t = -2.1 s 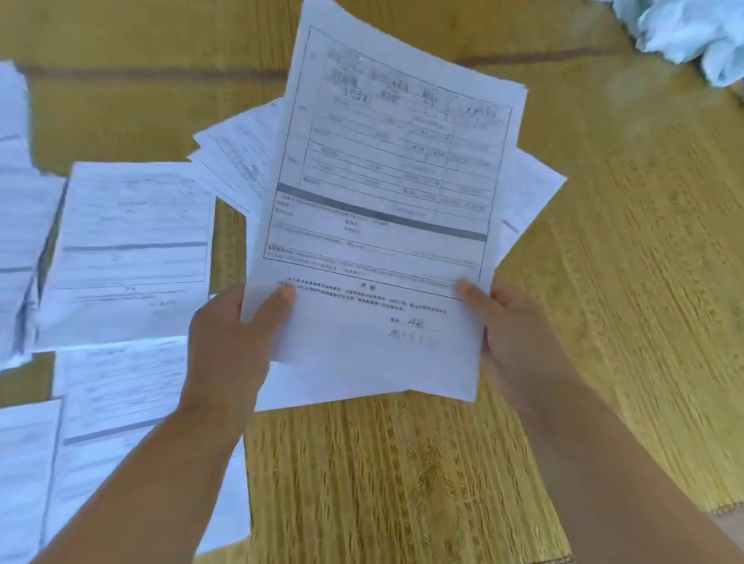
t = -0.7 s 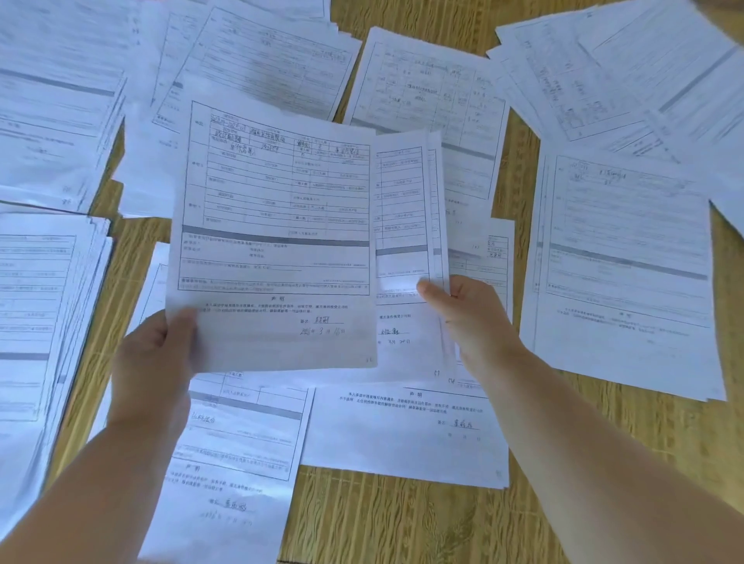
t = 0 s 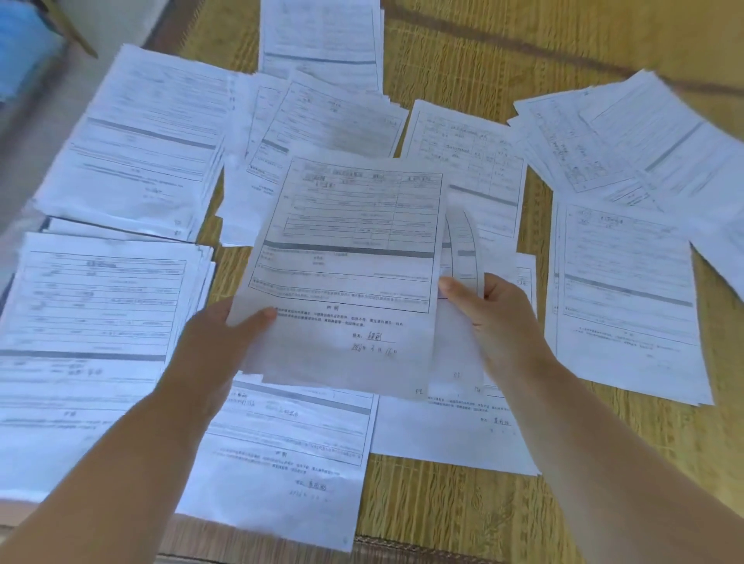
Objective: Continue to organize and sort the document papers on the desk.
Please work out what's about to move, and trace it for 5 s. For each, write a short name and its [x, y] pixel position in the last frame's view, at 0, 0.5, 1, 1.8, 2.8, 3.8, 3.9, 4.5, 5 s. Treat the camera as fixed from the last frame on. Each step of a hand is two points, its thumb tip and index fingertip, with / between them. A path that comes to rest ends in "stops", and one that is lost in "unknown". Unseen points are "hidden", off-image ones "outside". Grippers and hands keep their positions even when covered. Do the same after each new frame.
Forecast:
bundle of signed printed forms: [349, 273] [289, 272] [336, 403] [111, 306] [66, 328] [71, 348] [71, 348] [71, 348] hidden
single filled-in form sheet: [291, 448] [291, 448] [291, 448] [291, 448] [291, 448] [332, 384] [329, 382] [356, 351] [126, 328]
left hand: [271, 307]/[273, 301] [175, 370]/[181, 373] [238, 457]/[239, 447] outside outside outside/[260, 486] [272, 537]/[273, 454] [210, 504]/[216, 447] [36, 441]/[44, 390]
right hand: [438, 281]/[431, 275] [398, 336]/[392, 339] [382, 432]/[377, 428] [132, 380]/[148, 367] [134, 376]/[140, 404] [402, 515]/[387, 510] [391, 515]/[382, 510] [364, 451]/[356, 450] [111, 408]/[108, 422]

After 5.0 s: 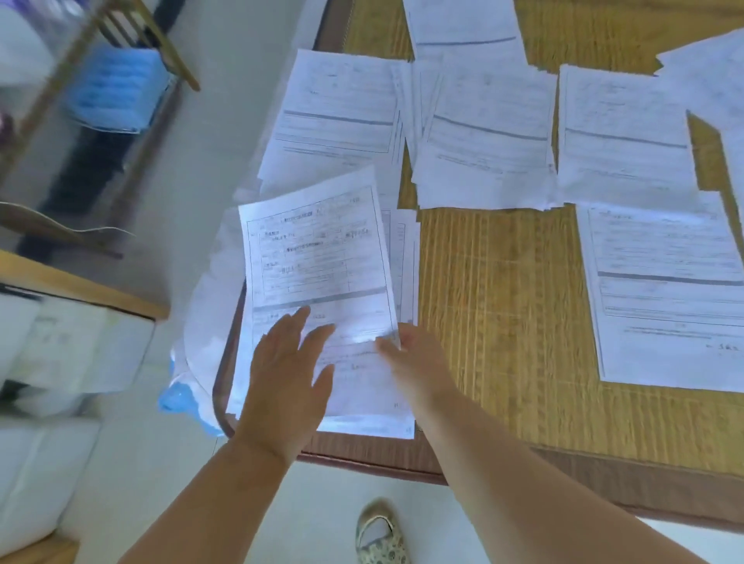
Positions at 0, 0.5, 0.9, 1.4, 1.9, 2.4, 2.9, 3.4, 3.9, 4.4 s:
single filled-in form sheet: [320, 297] [293, 325] [293, 325] [293, 325] [293, 325] [293, 325] hidden hidden hidden hidden
thin stack of signed forms: [665, 288] [665, 288] [621, 296] [657, 295] outside [663, 199] [639, 224] [662, 216] [671, 212] [686, 206]
left hand: [329, 368]/[328, 326] [403, 372]/[421, 333] [604, 311]/[597, 310] [660, 299]/[659, 297] outside [637, 187]/[621, 196] [713, 310]/[687, 264] [710, 257]/[689, 262] [708, 261]/[689, 269] [722, 277]/[691, 275]
right hand: [378, 341]/[380, 352] [593, 365]/[579, 348] outside outside outside outside [735, 274]/[718, 280] [732, 271]/outside [729, 261]/outside [727, 252]/outside

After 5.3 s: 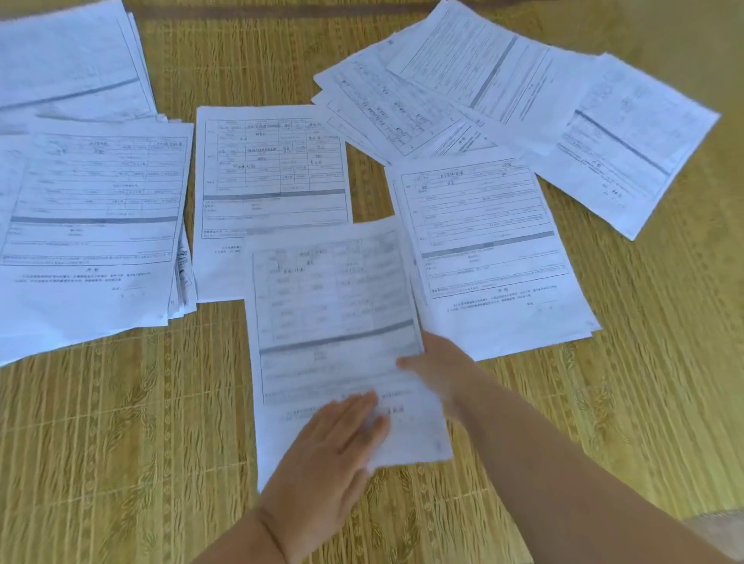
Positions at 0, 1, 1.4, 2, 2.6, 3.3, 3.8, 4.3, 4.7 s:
thin stack of signed forms: [343, 347] [417, 467] [417, 467] [417, 467] [417, 467] [417, 467] [417, 467] [417, 467] hidden
thin stack of printed forms: [488, 250] [488, 250] [488, 248] [527, 290] [487, 283] [478, 315] [501, 294] [380, 416] [361, 433]
left hand: [371, 464]/[384, 416] [445, 348]/[476, 316] [450, 352]/[465, 323] [468, 301]/[458, 310] [401, 307]/[398, 333] [410, 322]/[443, 341] [454, 329]/[453, 329] [310, 463]/[307, 459] [300, 486]/[265, 459]
right hand: [395, 363]/[384, 351] [613, 316]/[612, 331] [565, 307]/[568, 303] [615, 365]/[607, 355] [598, 332]/[602, 337] [578, 378]/[572, 389] [608, 340]/[594, 346] [460, 413]/[451, 424] [428, 425]/[420, 393]

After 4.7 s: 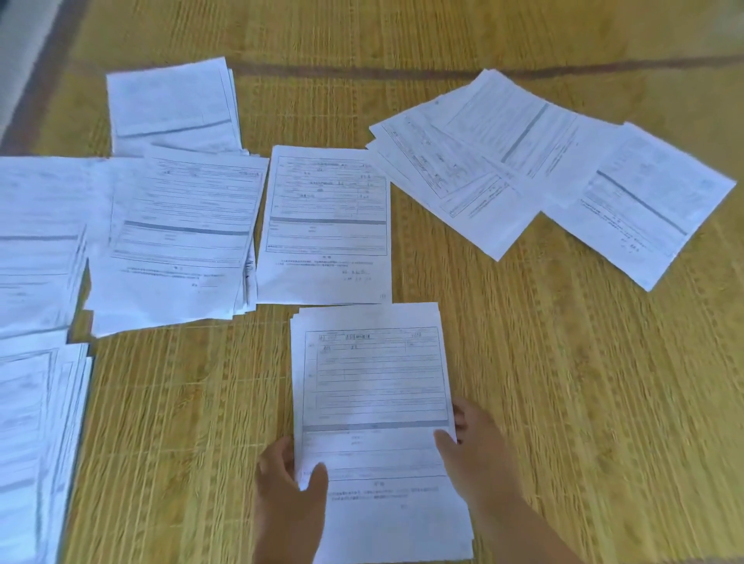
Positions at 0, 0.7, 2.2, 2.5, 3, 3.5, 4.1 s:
thin stack of printed forms: [378, 433] [376, 392] stops
few mostly blank forms: [523, 136] [523, 136] [606, 281] [637, 297] [620, 303] [693, 258] [647, 293]
loose pile of handwritten forms: [442, 174] [442, 174] [479, 308] [492, 315] [492, 315] [492, 315] [498, 304]
signed printed form sheet: [642, 206] [642, 206] [726, 408] [694, 448] stops
left hand: [322, 470]/[294, 443] [400, 291]/[405, 268] [549, 318]/[515, 293] [581, 335]/[566, 300] [617, 394]/[607, 383] [611, 382]/[611, 366] [573, 322]/[589, 340]
right hand: [438, 431]/[433, 403] [538, 296]/[533, 279] [655, 379]/[644, 345] [737, 363]/[718, 345] [716, 297]/[711, 312] outside [711, 314]/[714, 319]

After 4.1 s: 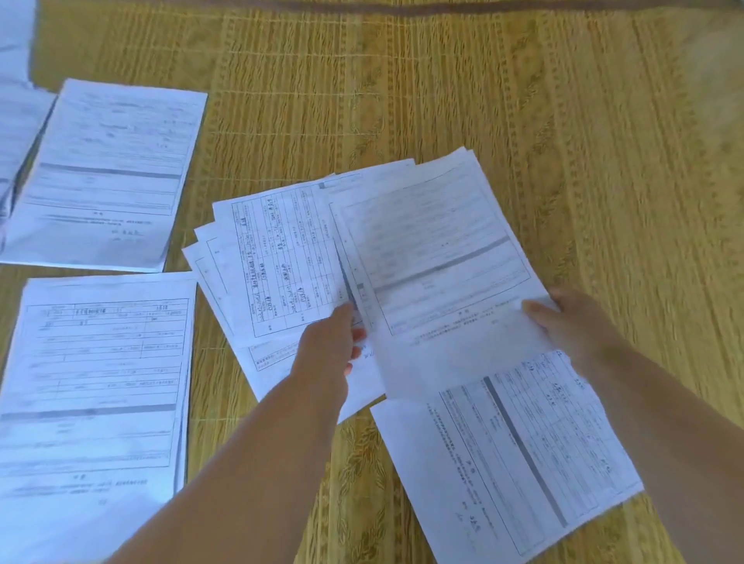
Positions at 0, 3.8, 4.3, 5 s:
few mostly blank forms: [439, 273] [416, 212] [493, 221] [658, 241]
loose pile of handwritten forms: [285, 279] [302, 303] [286, 298] [248, 361]
left hand: [351, 304]/[359, 326] [249, 357]/[227, 331] [309, 398]/[310, 345] [313, 497]/[331, 443]
right hand: [523, 303]/[521, 309] [433, 251]/[417, 240] unknown

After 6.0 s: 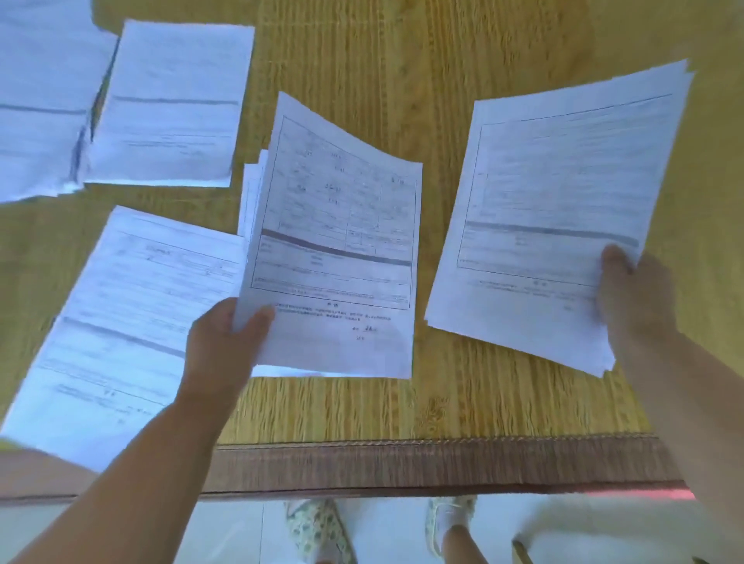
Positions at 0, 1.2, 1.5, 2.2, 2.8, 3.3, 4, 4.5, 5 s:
few mostly blank forms: [558, 221] [543, 247] [544, 248] [525, 251] stops
loose pile of handwritten forms: [251, 209] [251, 209] [251, 209] [251, 209] [251, 209] [340, 293] [338, 317] [332, 325] [339, 306]
signed printed form sheet: [335, 247] [292, 244] [285, 231] [283, 227] [284, 225] [269, 238] [282, 258] [274, 311] [268, 276]
left hand: [270, 305]/[272, 314] [225, 279]/[217, 316] [229, 266]/[215, 301] [223, 274]/[233, 279] [348, 314]/[336, 265] [323, 291]/[312, 236] [318, 297]/[314, 309] [315, 311]/[299, 296] [294, 297]/[313, 288]
right hand: [619, 246]/[604, 256] [590, 267]/[589, 260] [588, 264]/[589, 255] [407, 272]/[402, 276] [363, 273]/[370, 277] [369, 307]/[364, 264] [371, 278]/[395, 237] [360, 354]/[352, 301] [403, 281]/[413, 276]

